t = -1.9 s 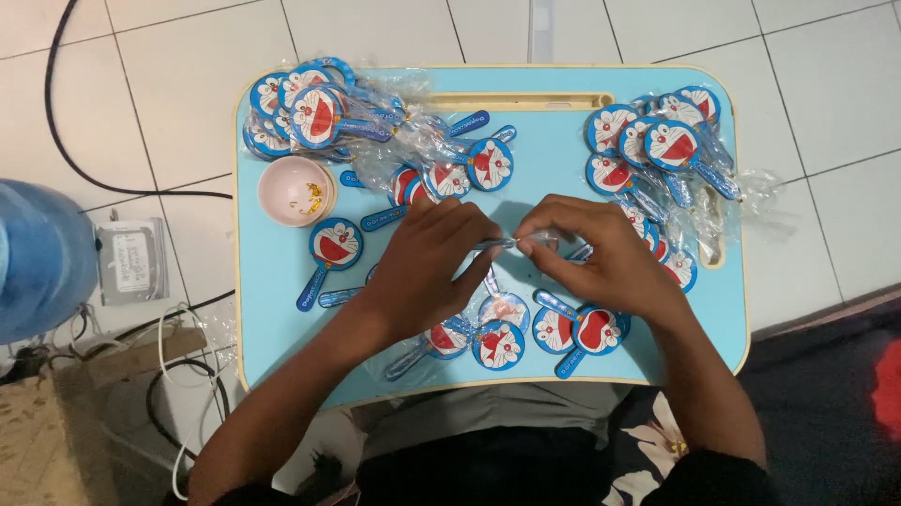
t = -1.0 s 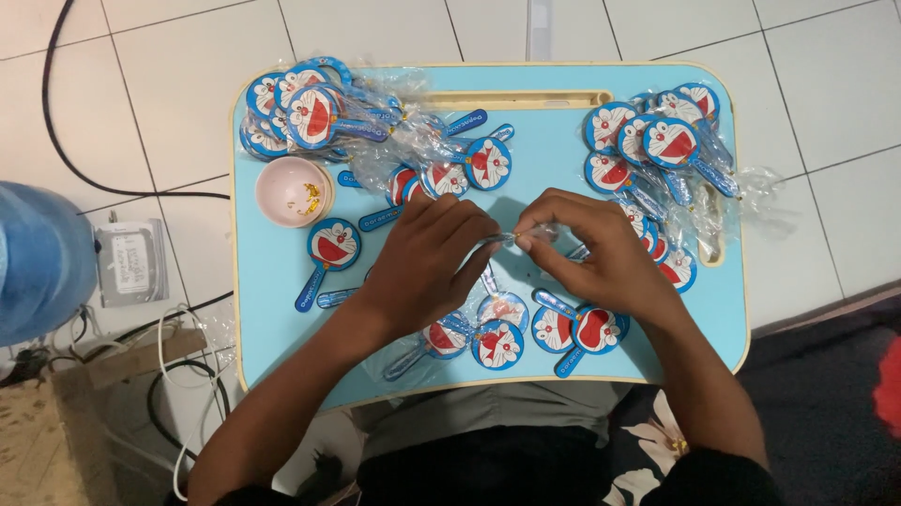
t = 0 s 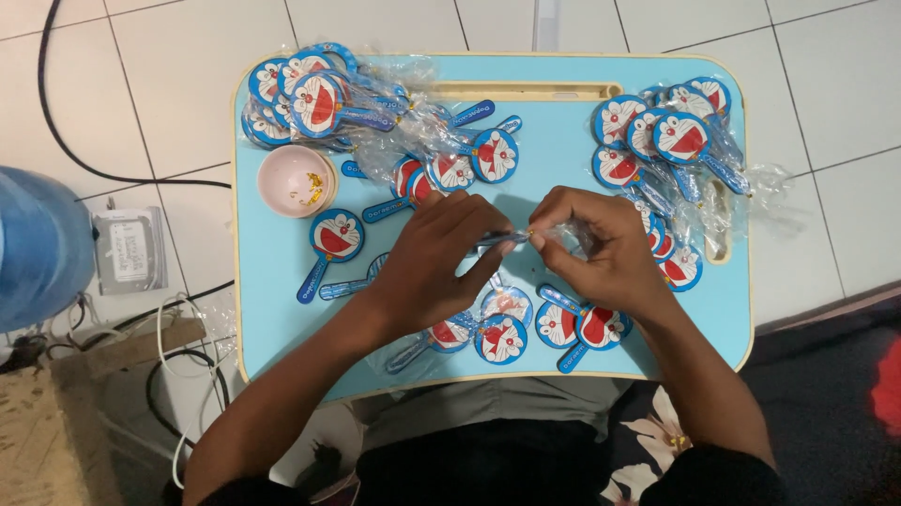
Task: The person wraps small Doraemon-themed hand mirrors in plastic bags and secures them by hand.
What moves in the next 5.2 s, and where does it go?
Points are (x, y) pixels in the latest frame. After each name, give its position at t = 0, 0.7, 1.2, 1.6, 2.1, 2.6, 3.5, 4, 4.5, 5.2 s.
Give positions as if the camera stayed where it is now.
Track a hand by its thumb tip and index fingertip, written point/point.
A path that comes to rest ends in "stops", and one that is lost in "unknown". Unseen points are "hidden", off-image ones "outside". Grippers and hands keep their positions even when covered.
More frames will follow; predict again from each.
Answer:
Doraemon hand mirror in clear plastic bag: (489, 240) (494, 241) (480, 245) (480, 247) (478, 252) (475, 252) (460, 259) (455, 265) (527, 263) (672, 123)
left hand: (504, 244)/(515, 232) (508, 245)/(520, 233) (502, 243)/(513, 224) (503, 246)/(516, 234) (498, 254)/(514, 247) (497, 255)/(515, 243) (492, 264)/(503, 248) (488, 264)/(500, 252) (507, 271)/(487, 271) (493, 239)/(496, 225)
right hand: (536, 239)/(533, 240) (541, 234)/(542, 243) (542, 227)/(529, 224) (540, 233)/(530, 226) (532, 235)/(522, 230) (534, 235)/(524, 235) (544, 246)/(523, 246) (541, 249)/(524, 248) (591, 235)/(600, 216) (738, 152)/(741, 165)

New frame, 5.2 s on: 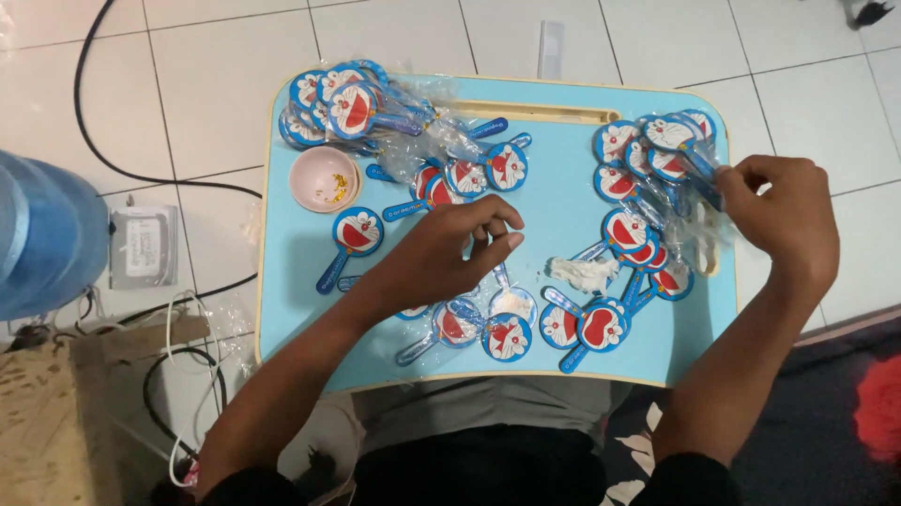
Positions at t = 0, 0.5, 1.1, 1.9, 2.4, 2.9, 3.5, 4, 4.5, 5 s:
Doraemon hand mirror in clear plastic bag: (681, 142) (647, 109) stops
crumpled white tissue: (583, 273) (583, 273) (583, 273) (639, 242) (624, 235) (627, 216) (586, 223) (540, 231) (501, 239) (515, 244)
Doraemon hand mirror with blue striped rim: (621, 232) (621, 232) (621, 232) (621, 232) (621, 232) (579, 221) (508, 224) (509, 224) (496, 219) (509, 223)
left hand: (513, 245)/(515, 232) (502, 231)/(501, 219) (506, 254)/(506, 236) (507, 255)/(493, 240) (512, 256)/(502, 245) (525, 246)/(524, 222) (501, 195)/(540, 204) (493, 201)/(534, 235) (481, 181)/(527, 249) (483, 206)/(528, 209)
right hand: (730, 179)/(732, 191) (741, 171)/(745, 161) (606, 289)/(619, 246) (629, 258)/(637, 237) (625, 259)/(629, 233) (601, 225)/(615, 229) (557, 212)/(572, 191) (524, 223)/(522, 214) (504, 247)/(499, 242) (522, 248)/(512, 240)

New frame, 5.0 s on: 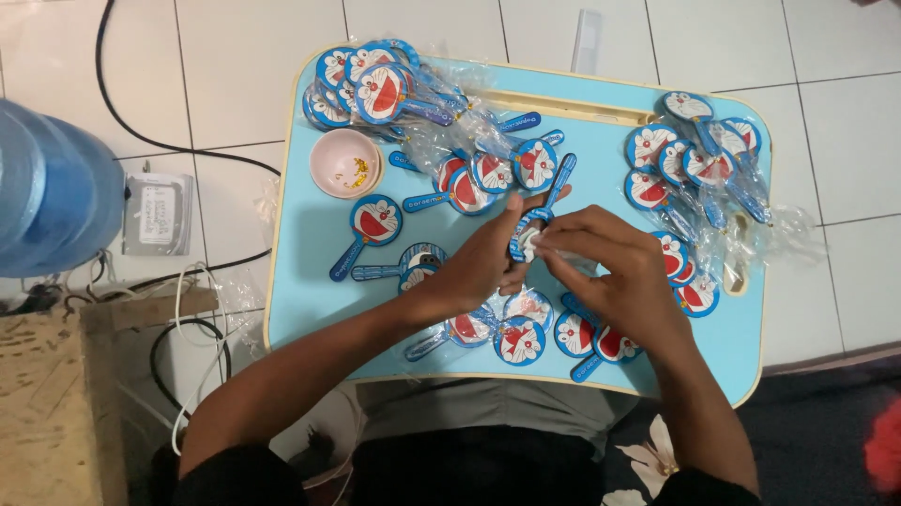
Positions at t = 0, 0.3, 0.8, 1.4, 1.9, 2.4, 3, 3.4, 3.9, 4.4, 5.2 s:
crumpled white tissue: (542, 246) (590, 215) (583, 241) (589, 223) (579, 241) (573, 227) (588, 215) (594, 242) (612, 233) (599, 245) (601, 254)
Doraemon hand mirror with blue striped rim: (535, 224) (550, 239) (545, 245) (542, 250) (540, 246) (540, 245) (543, 242) (542, 246) (543, 253) stops
left hand: (506, 203)/(550, 210) (526, 207)/(579, 205) (526, 213)/(581, 219) (530, 209)/(588, 243) (524, 202)/(581, 204) (522, 202)/(581, 197) (518, 200)/(580, 187) (524, 204)/(578, 189) (527, 212)/(588, 208) (517, 206)/(575, 199) (518, 207)/(578, 206)
right hand: (544, 250)/(535, 241) (589, 210)/(584, 195) (559, 228)/(558, 224) (575, 209)/(574, 207) (561, 228)/(555, 226) (560, 221)/(558, 212) (583, 220)/(597, 200) (558, 233)/(559, 220) (576, 223)/(573, 206) (559, 241)/(555, 230) (560, 255)/(548, 241)

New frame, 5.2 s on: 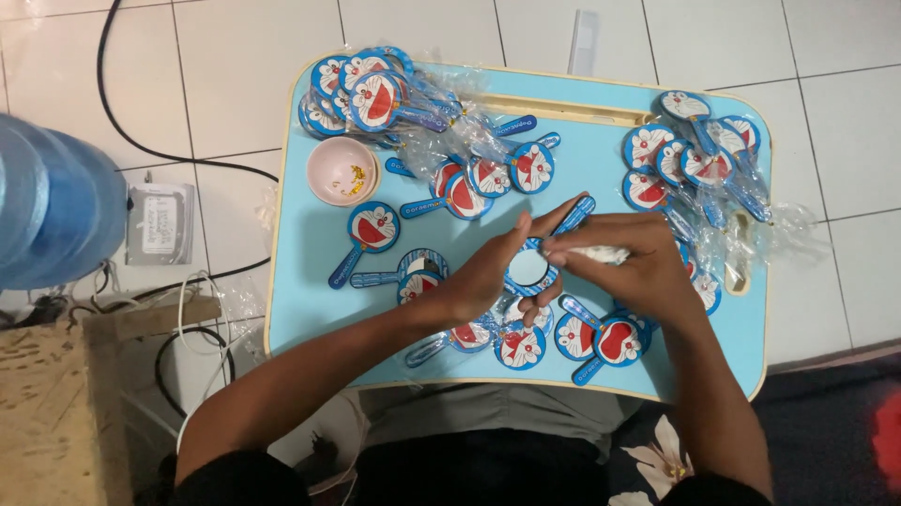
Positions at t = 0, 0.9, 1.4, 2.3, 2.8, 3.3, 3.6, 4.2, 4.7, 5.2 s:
crumpled white tissue: (598, 254) (618, 209) (565, 256) (561, 255) (550, 282) (546, 284) (568, 271) (592, 243) (561, 259) (560, 263)
Doraemon hand mirror with blue striped rim: (536, 259) (536, 250) (532, 237) (528, 244) (536, 239) (532, 233) stops
left hand: (515, 209)/(575, 207) (512, 200)/(578, 195) (515, 202)/(555, 197) (497, 201)/(551, 239) (521, 216)/(559, 249) (524, 201)/(551, 234) (515, 185)/(539, 202) (519, 193)/(553, 212) (519, 198)/(552, 210) (517, 199)/(537, 205)
right hand: (558, 256)/(546, 242) (594, 202)/(596, 174) (533, 241)/(526, 229) (527, 242)/(522, 235) (515, 275)/(513, 272) (513, 271)/(515, 275) (537, 264)/(534, 263) (560, 227)/(561, 227) (528, 242)/(520, 242) (531, 252)/(533, 251)

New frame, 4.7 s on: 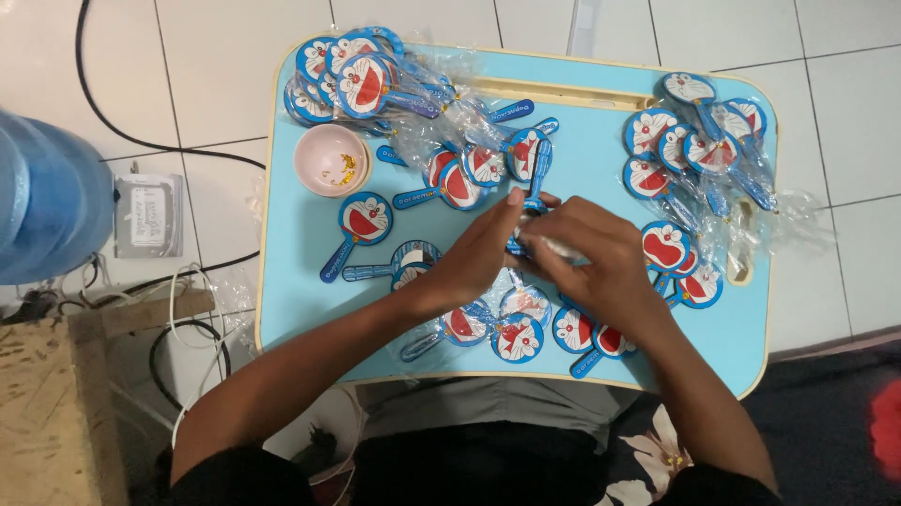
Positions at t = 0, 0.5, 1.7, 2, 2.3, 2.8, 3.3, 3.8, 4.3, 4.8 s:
crumpled white tissue: (559, 249) (558, 254) (591, 229) (587, 250) (592, 247) (586, 258) (576, 246) stops
Doraemon hand mirror with blue striped rim: (529, 215) (531, 217) (550, 213) (550, 220) (550, 235) (548, 238) (547, 235) (539, 229) stops
left hand: (516, 185)/(550, 198) (514, 187)/(535, 193) (536, 210)/(569, 194) (537, 209)/(570, 208) (536, 214)/(569, 231) (532, 209)/(563, 236) (535, 207)/(562, 241) (526, 201)/(552, 230) (526, 200)/(549, 229) (534, 201)/(556, 241)
right hand: (525, 231)/(516, 232) (529, 242)/(530, 241) (561, 217)/(563, 213) (554, 244)/(549, 244) (556, 240)/(550, 244) (557, 258)/(553, 254) (559, 250)/(562, 238) (552, 255)/(538, 249) (547, 257)/(542, 250) (549, 246)/(542, 238)

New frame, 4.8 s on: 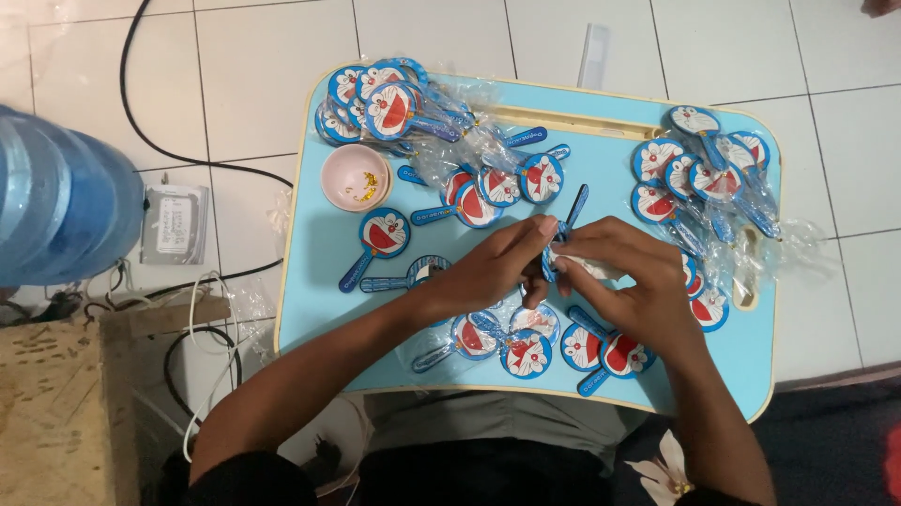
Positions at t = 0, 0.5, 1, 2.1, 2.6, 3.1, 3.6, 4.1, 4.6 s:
left hand: (546, 219)/(567, 258) (536, 212)/(564, 255) (540, 219)/(562, 265) (550, 225)/(564, 261) (543, 217)/(563, 258) (552, 225)/(566, 262) (544, 225)/(569, 250) (536, 226)/(571, 237) (542, 230)/(574, 234)
right hand: (561, 262)/(554, 254) (564, 258)/(570, 255) (564, 253)/(570, 238) (570, 258)/(573, 253) (569, 257)/(571, 251) (553, 252)/(550, 251) (555, 257)/(555, 249) (549, 263)/(545, 260) (570, 260)/(575, 258)

